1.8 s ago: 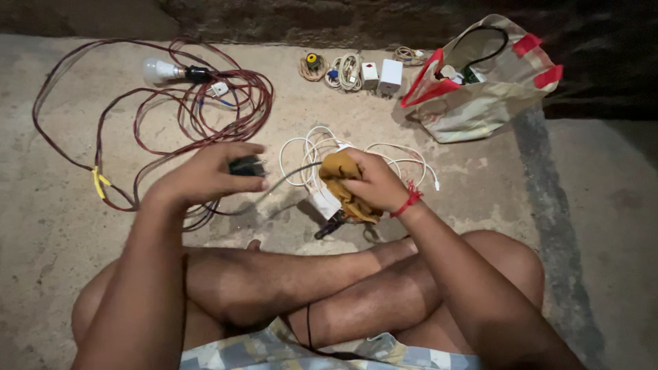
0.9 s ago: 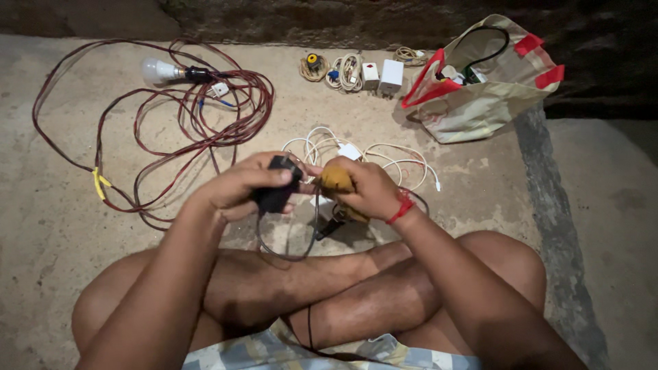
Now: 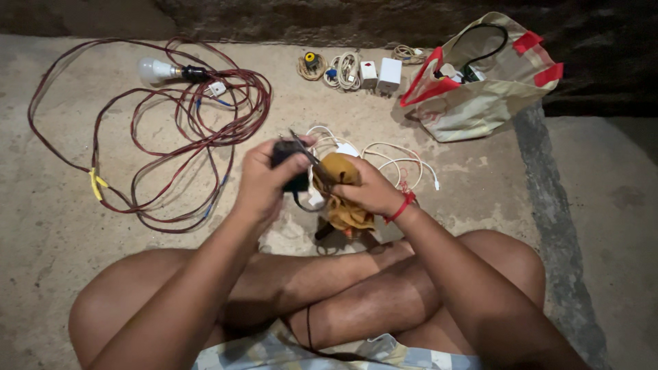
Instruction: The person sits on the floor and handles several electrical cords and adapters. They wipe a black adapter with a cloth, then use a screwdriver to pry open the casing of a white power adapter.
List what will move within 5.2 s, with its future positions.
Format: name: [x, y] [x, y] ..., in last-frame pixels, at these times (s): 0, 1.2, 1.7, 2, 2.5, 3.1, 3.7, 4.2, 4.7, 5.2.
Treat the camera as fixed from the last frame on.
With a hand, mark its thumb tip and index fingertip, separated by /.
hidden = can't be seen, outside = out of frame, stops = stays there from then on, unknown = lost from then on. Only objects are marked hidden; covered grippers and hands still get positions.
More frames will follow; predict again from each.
black power adapter with cord: [291, 164] [199, 122] [308, 204] [260, 197] [125, 129] [77, 113] [170, 134] [295, 207] [306, 209] [309, 217]
mustard yellow cloth: [343, 195] [373, 172] [348, 185] [338, 195] [363, 186] [384, 212] [332, 234] stops
left hand: [306, 160]/[308, 144] [224, 140]/[220, 113] [324, 222]/[323, 212] [275, 223]/[279, 210] [87, 118]/[122, 108] [27, 105]/[62, 95] [169, 128]/[187, 115] [308, 230]/[310, 219] [327, 208]/[321, 204] [320, 212]/[326, 202]
right hand: [331, 190]/[321, 164] [365, 171]/[358, 154] [338, 194]/[334, 175] [336, 208]/[326, 187] [363, 195]/[354, 176] [381, 217]/[355, 200] [327, 214]/[317, 192] [417, 111]/[402, 122] [461, 99]/[450, 110] [490, 104]/[476, 119]

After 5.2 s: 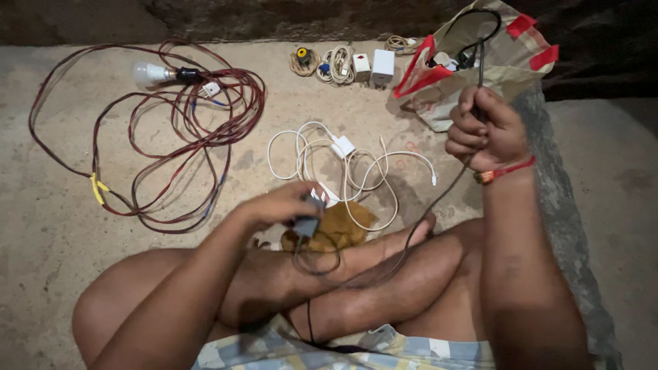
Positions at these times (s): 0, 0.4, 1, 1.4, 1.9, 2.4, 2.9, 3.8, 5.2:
black power adapter with cord: [307, 215] [172, 136] [69, 148] [112, 111] [334, 237] [331, 247] [323, 242] stops
left hand: [319, 210]/[325, 199] [164, 103]/[166, 107] [36, 145]/[50, 143] [102, 92]/[112, 82] [323, 248]/[355, 232] [331, 262]/[344, 236] [319, 197]/[320, 150] [258, 134]/[272, 140] [249, 125]/[256, 119]
right hand: [484, 92]/[470, 108] [540, 87]/[520, 107] [653, 118]/[634, 103] [646, 115]/[628, 101] [639, 100]/[616, 97] [503, 94]/[470, 125] [371, 174]/[370, 196] [336, 179]/[321, 168] [312, 198]/[307, 201]

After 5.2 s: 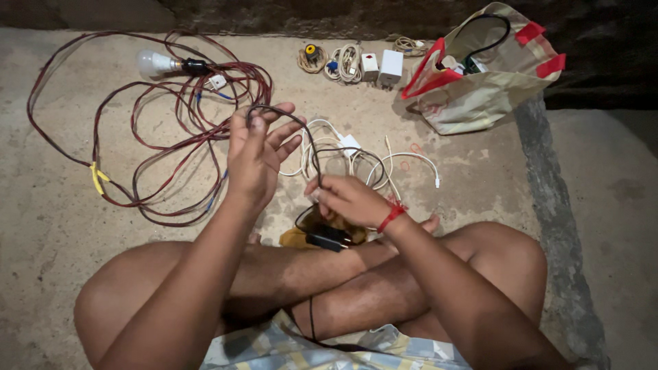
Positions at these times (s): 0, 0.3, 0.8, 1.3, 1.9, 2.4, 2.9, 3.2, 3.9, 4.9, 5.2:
black power adapter with cord: [328, 237] [329, 237] [322, 240] [328, 236] [327, 237] [328, 236] [327, 236] [325, 237] [313, 239] [328, 235] [324, 234]
left hand: [257, 116]/[264, 110] [265, 132]/[272, 108] [265, 110]/[257, 108] [321, 154]/[313, 169] [315, 153]/[336, 159] [298, 138]/[330, 136] [253, 126]/[275, 135] [208, 116]/[228, 119] [318, 146]/[323, 159] [298, 155]/[322, 136] [277, 133]/[292, 130]
right hand: [316, 193]/[310, 195] [319, 191]/[309, 191] [302, 222]/[297, 214] [331, 174]/[323, 175] [337, 155]/[329, 148] [343, 158]/[338, 153] [310, 190]/[311, 178] [308, 193]/[305, 183] [304, 219]/[299, 209] [327, 164]/[319, 139] [315, 184]/[307, 149]

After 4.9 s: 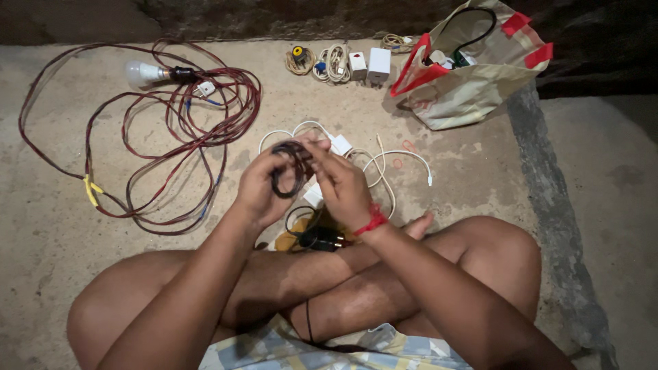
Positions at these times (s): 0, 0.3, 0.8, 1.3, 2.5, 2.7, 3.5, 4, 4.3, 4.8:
black power adapter with cord: [320, 237] [316, 237] [297, 238] [318, 239] [316, 237] [292, 220] [308, 195] [302, 208] [305, 195] [311, 194]
left hand: [286, 158]/[310, 138] [263, 137]/[278, 134] [276, 128]/[267, 127] [295, 157]/[318, 180] [251, 138]/[275, 138] [232, 130]/[251, 129] [310, 195]/[305, 199] [297, 200]/[312, 201] [289, 163]/[305, 178] [298, 156]/[315, 159]
right hand: [316, 166]/[306, 141] [305, 186]/[295, 152] [288, 212]/[283, 197] [301, 186]/[309, 180] [293, 197]/[288, 200] [285, 217]/[283, 213] [303, 184]/[312, 179] [304, 190]/[307, 185] [311, 179]/[309, 182] [315, 173]/[309, 178]

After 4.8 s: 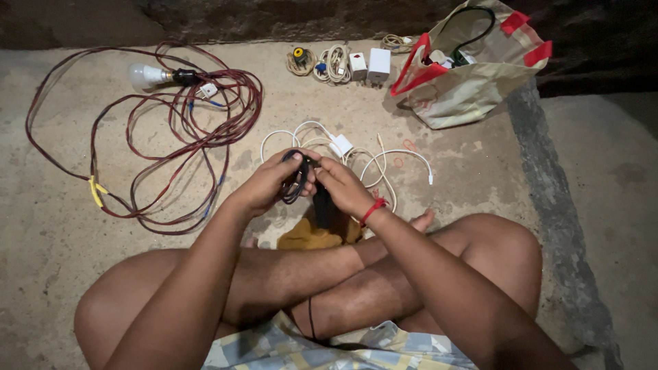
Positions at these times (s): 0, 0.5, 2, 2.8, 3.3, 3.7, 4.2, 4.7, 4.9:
black power adapter with cord: [313, 193] [316, 199] [312, 214] [308, 211] [308, 205] [308, 203] [309, 198] stops
red rubber band: [398, 160] [398, 160] [398, 160] hidden hidden hidden [350, 162] [325, 182] [323, 181]
left hand: [299, 155]/[316, 159] [316, 170]/[323, 169] [320, 207]/[332, 202] [319, 203]/[328, 202] [318, 194]/[328, 190] [318, 194]/[327, 186] [323, 185]/[325, 179] [324, 184]/[323, 173] [324, 183]/[320, 172]
right hand: [316, 173]/[310, 177] [319, 172]/[310, 172] [326, 187]/[317, 176] [384, 141]/[380, 134] [407, 166]/[407, 164] [402, 167]/[403, 166] [354, 164]/[353, 165] [327, 182]/[326, 188] [327, 182]/[329, 187]

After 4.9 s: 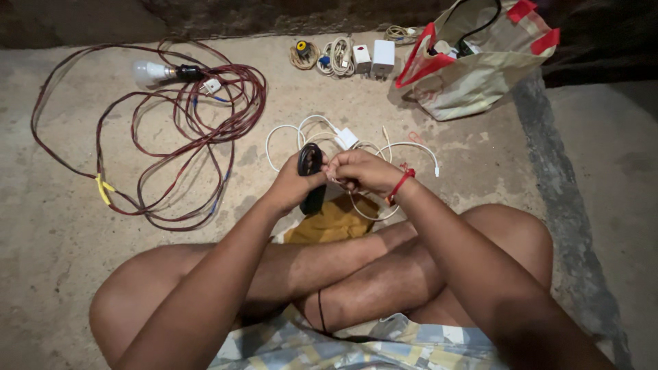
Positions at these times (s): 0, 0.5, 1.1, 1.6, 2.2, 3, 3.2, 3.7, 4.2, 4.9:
black power adapter with cord: [311, 187] [312, 188] [308, 188] [309, 183] [315, 173] [311, 187] [312, 188] [305, 185] [308, 167] [325, 175]
red rubber band: [329, 172] [330, 171] [326, 170] [328, 172] [332, 164] [327, 160] [318, 159] [327, 143] [332, 164] [324, 173]
left hand: [330, 174]/[326, 163] [328, 175]/[325, 162] [321, 175]/[323, 161] [320, 173]/[321, 162] [320, 179]/[315, 143] [323, 161]/[322, 140] [310, 144]/[325, 145] [274, 131]/[309, 142] [319, 172]/[320, 142] [324, 192]/[317, 156]
right hand: [333, 173]/[335, 178] [331, 171]/[333, 180] [335, 165]/[333, 171] [332, 170]/[332, 181] [335, 172]/[329, 135] [329, 163]/[324, 145] [328, 164]/[323, 154] [351, 153]/[353, 163] [340, 163]/[318, 134] [320, 180]/[316, 174]

